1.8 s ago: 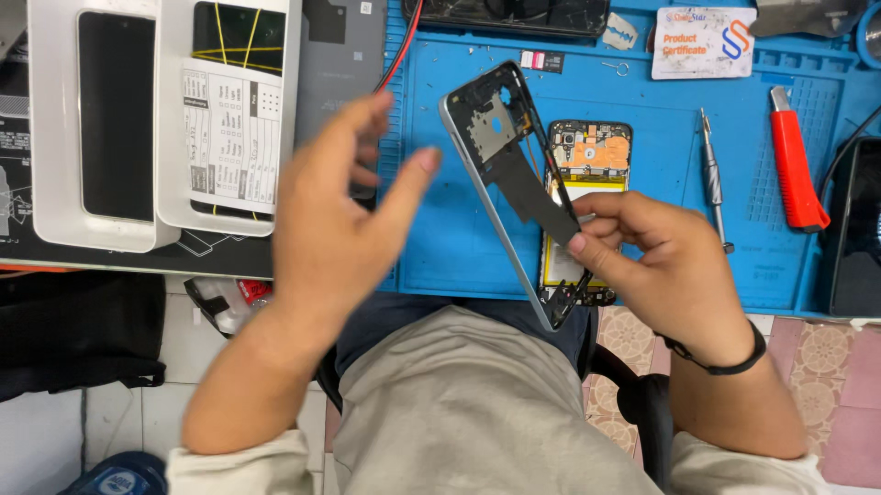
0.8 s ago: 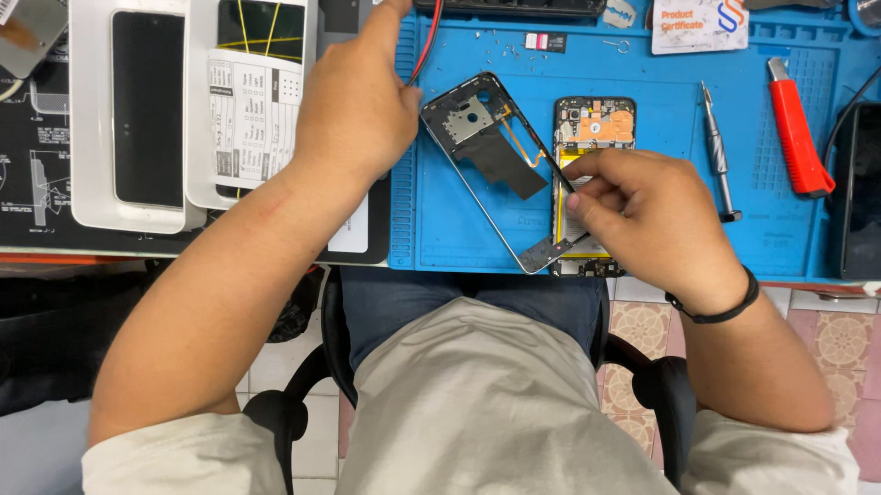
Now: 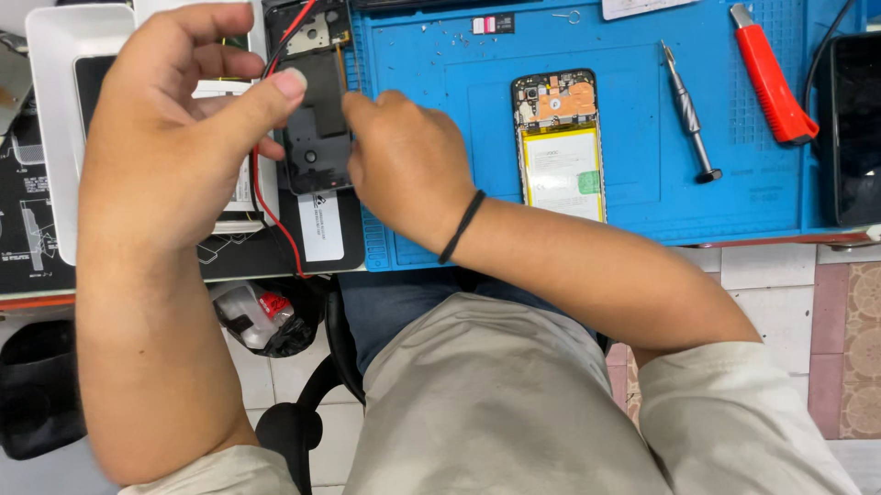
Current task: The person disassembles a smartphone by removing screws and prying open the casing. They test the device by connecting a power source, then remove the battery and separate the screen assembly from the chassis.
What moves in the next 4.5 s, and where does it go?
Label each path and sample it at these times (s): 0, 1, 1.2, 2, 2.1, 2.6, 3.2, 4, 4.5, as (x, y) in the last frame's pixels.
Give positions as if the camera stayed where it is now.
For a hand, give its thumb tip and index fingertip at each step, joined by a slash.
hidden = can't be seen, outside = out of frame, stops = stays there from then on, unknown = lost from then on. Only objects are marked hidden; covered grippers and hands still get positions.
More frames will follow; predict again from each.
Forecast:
opened phone chassis with yellow-edged battery: (562, 158) (557, 179) (561, 154) (515, 160) (517, 159) (526, 161) (526, 160) (516, 153) (524, 155)
red and black power leads: (262, 96) (339, 118) stops
left hand: (293, 85)/(247, 15) (509, 228)/(473, 165) (501, 199)/(493, 150) (481, 168)/(532, 160) (481, 167)/(534, 162) (490, 172)/(541, 168) (476, 169)/(540, 166) (455, 153)/(534, 148) (465, 161)/(539, 158)
right hand: (359, 147)/(355, 120) (558, 194)/(584, 143) (573, 185)/(584, 141) (562, 141)/(574, 119) (564, 140)/(572, 119) (574, 131)/(587, 107) (571, 134)/(585, 109) (544, 160)/(566, 103) (542, 145)/(562, 113)

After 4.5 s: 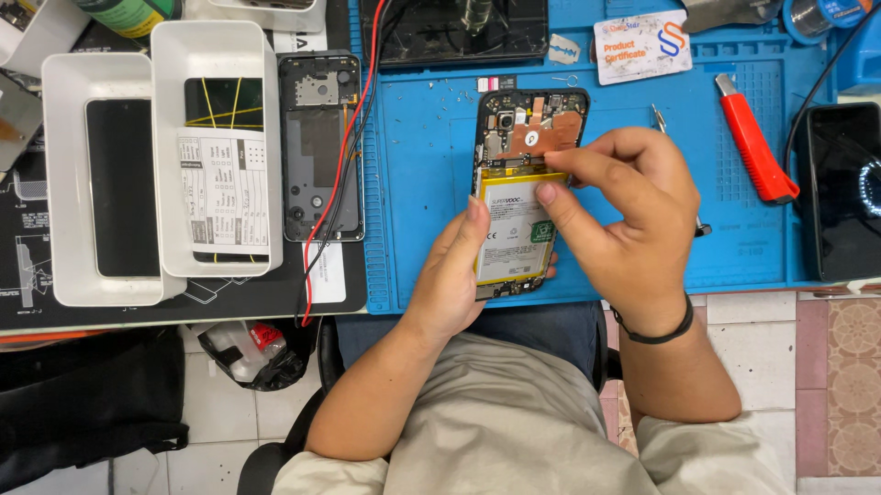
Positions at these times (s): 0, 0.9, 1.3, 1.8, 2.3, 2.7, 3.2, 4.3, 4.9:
opened phone chassis with yellow-edged battery: (523, 195) (514, 189) (512, 180) (540, 199) (529, 202) (525, 201) (529, 210) (526, 204) (526, 201)
left hand: (469, 200)/(535, 197) (450, 192)/(531, 189) (448, 186)/(532, 185) (471, 193)/(544, 197) (465, 203)/(526, 188) (469, 204)/(525, 191) (471, 206)/(541, 212) (469, 210)/(524, 199) (461, 204)/(520, 188)
right hand: (541, 187)/(559, 160) (537, 174)/(546, 146) (558, 157)/(569, 109) (555, 170)/(550, 146) (526, 188)/(540, 176) (523, 188)/(533, 175) (527, 188)/(542, 174) (530, 186)/(552, 174) (520, 210)/(521, 186)

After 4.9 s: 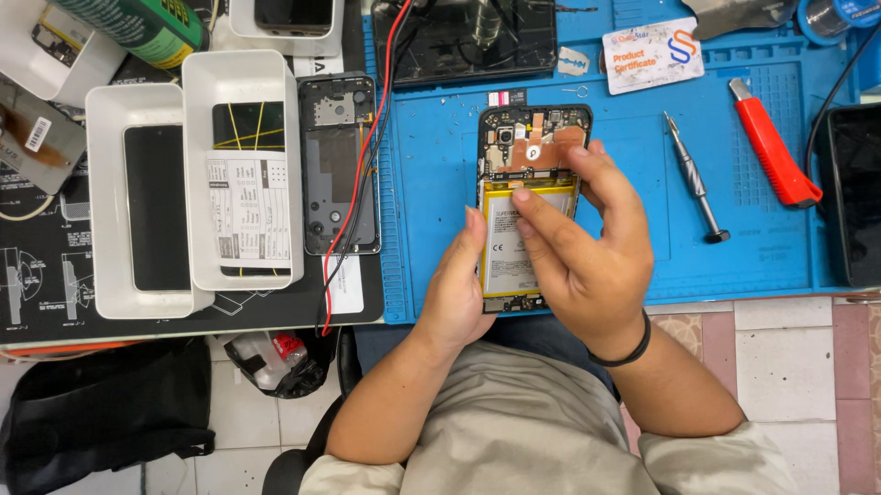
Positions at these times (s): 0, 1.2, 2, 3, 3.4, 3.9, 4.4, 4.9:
opened phone chassis with yellow-edged battery: (529, 209) (519, 204) (524, 194) (491, 229) (356, 193) (342, 174) (332, 173) (341, 165)
red and black power leads: (361, 170) (361, 170) (361, 170) (335, 191) (325, 206) (326, 216) (345, 179) (353, 169)
left hand: (467, 213)/(524, 197) (458, 207)/(526, 192) (463, 200)/(519, 189) (296, 317)/(271, 321) (279, 345)/(241, 349) (271, 409)/(243, 383) (310, 369)/(292, 331) (312, 373)/(288, 336)
right hand: (522, 218)/(521, 194) (559, 227)/(547, 212) (557, 230)/(550, 215) (529, 242)/(520, 236) (383, 194)/(382, 196) (363, 185)/(396, 185) (351, 187)/(378, 181) (454, 256)/(468, 247)

